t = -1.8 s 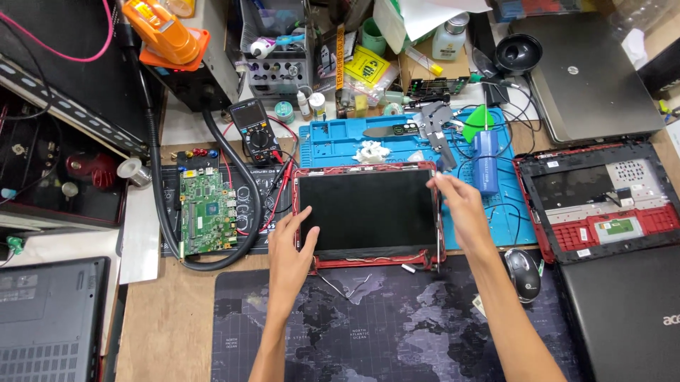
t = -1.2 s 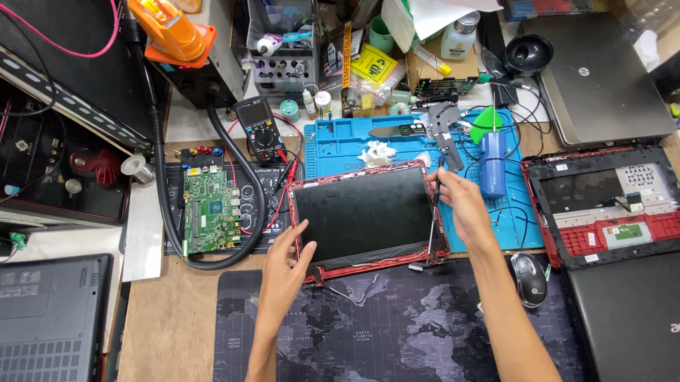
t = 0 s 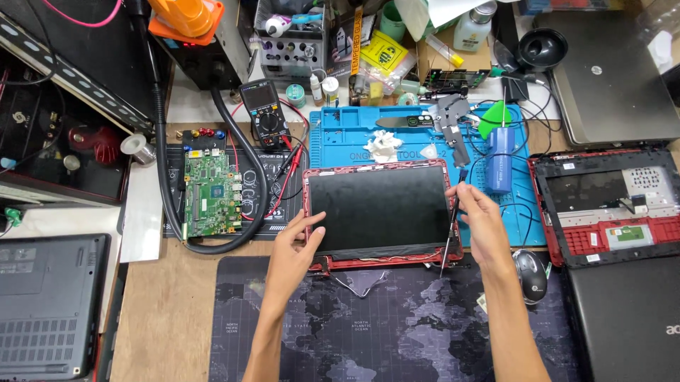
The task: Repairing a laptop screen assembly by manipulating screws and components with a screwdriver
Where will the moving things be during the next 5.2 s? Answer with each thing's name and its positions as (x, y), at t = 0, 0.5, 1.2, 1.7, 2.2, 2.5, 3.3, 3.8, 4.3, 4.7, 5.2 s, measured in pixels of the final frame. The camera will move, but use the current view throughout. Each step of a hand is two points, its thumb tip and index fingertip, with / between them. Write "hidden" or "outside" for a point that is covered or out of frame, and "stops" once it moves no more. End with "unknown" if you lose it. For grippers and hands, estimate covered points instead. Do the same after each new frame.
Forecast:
laptop screen assembly with red frame: (380, 214) (368, 208) stops
long black-handled screwdriver: (453, 223) (445, 219) (471, 196) (446, 183) (437, 184) stops
tiny screw: hidden hidden hidden hidden hidden hidden hidden hidden (364, 172) (375, 178) (376, 181)
left hand: (322, 230)/(326, 213) (323, 226)/(325, 209) (314, 231)/(314, 216) (305, 217)/(306, 203) (327, 178)/(329, 169) (323, 150)/(324, 145) (324, 140)/(323, 142) (320, 139)/(321, 139) (363, 173)/(357, 170) (375, 181)/(369, 180) (375, 180)/(368, 180)
right hand: (460, 185)/(446, 194) (449, 179)/(437, 189) (477, 190)/(471, 192) (459, 189)/(459, 187) (451, 187)/(454, 183) stops

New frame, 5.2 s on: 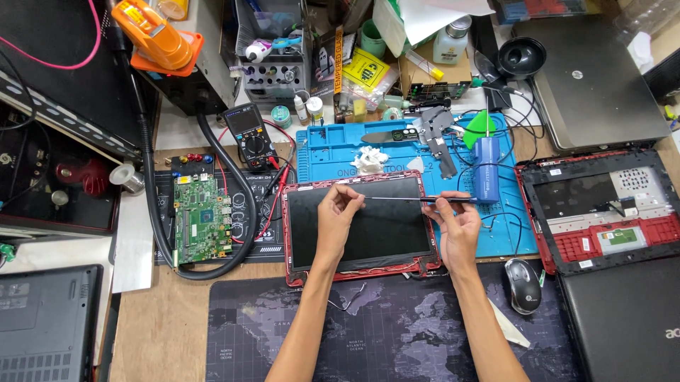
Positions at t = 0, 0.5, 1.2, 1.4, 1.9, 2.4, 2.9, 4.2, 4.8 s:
long black-handled screwdriver: (421, 198) (423, 200) (420, 201) (422, 202) (421, 203) (421, 205) (424, 204) (488, 177) (475, 165)
tiny screw: (363, 197) (364, 199) (364, 202) (365, 202) (366, 207) (368, 209) (373, 210) (419, 172) (431, 187)
left hand: (362, 196)/(356, 197) (363, 197)/(357, 195) (365, 201)/(359, 195) (364, 203)/(360, 195) (365, 207)/(362, 196) (368, 210)/(365, 198) (371, 209)/(365, 196) (384, 215)/(387, 201) (401, 221)/(397, 194)
right hand: (439, 198)/(442, 195) (439, 200)/(442, 196) (440, 200)/(442, 195) (439, 201)/(442, 194) (439, 201)/(441, 195) (437, 202)/(440, 195) (440, 203)/(441, 196) (507, 178)/(520, 167) (475, 162)/(519, 143)

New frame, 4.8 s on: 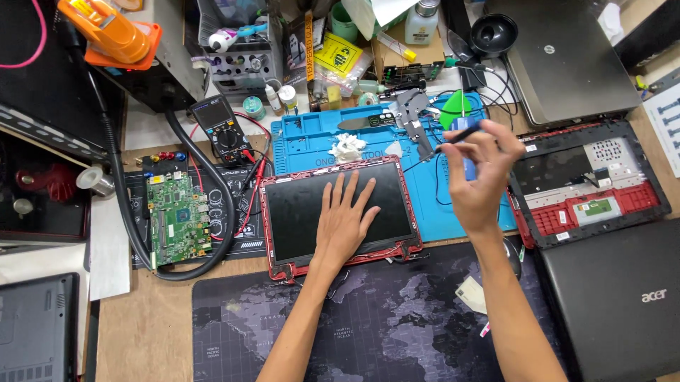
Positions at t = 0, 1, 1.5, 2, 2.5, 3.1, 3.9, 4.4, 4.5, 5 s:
long black-handled screwdriver: (445, 145) (418, 135) (416, 137) (415, 137) (413, 137) (414, 136) (414, 140) stops
right hand: (446, 143)/(486, 120) (414, 133)/(437, 112) (425, 122)/(435, 111) (428, 121)/(436, 112) (426, 121)/(431, 111) (424, 122)/(432, 113) (417, 128)/(433, 118) (422, 127)/(436, 112) (422, 128)/(434, 115) (420, 129)/(436, 117)

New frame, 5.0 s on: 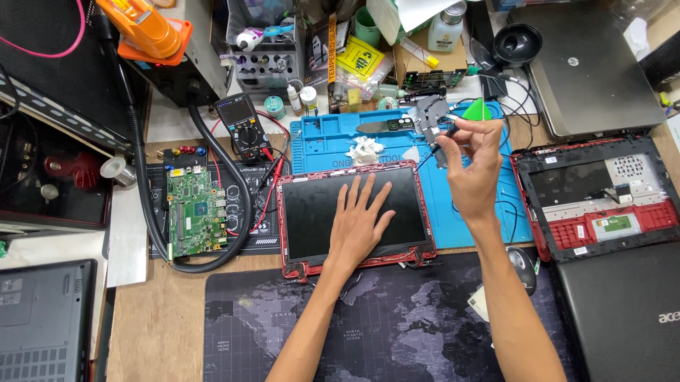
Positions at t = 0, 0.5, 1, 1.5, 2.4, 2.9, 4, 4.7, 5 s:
long black-handled screwdriver: (438, 147) (442, 151) (456, 232) (441, 229) (445, 223) (426, 191) (423, 200) stops
left hand: (395, 212)/(390, 184) (383, 215)/(382, 193) (293, 240)/(294, 222) (288, 238)/(288, 220) (270, 241)/(280, 229) (269, 243)/(281, 234) (311, 152)/(310, 149) (313, 143)/(313, 145) (314, 143)/(314, 146)
right hand: (444, 134)/(461, 124) (448, 137)/(473, 116) (438, 192)/(433, 210) (425, 187)/(422, 206) (465, 178)/(448, 194) (467, 197)/(452, 193) (451, 205)/(444, 203) stops

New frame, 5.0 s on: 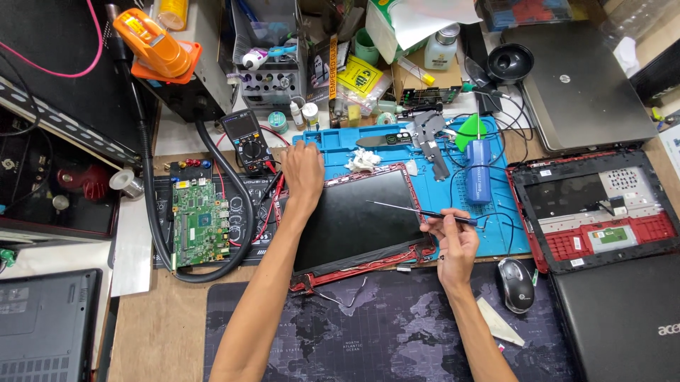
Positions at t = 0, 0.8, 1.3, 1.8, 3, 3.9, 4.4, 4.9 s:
left hand: (316, 156)/(316, 159) (336, 184)/(336, 188) (352, 215)/(355, 218) (353, 217)/(356, 221) stops

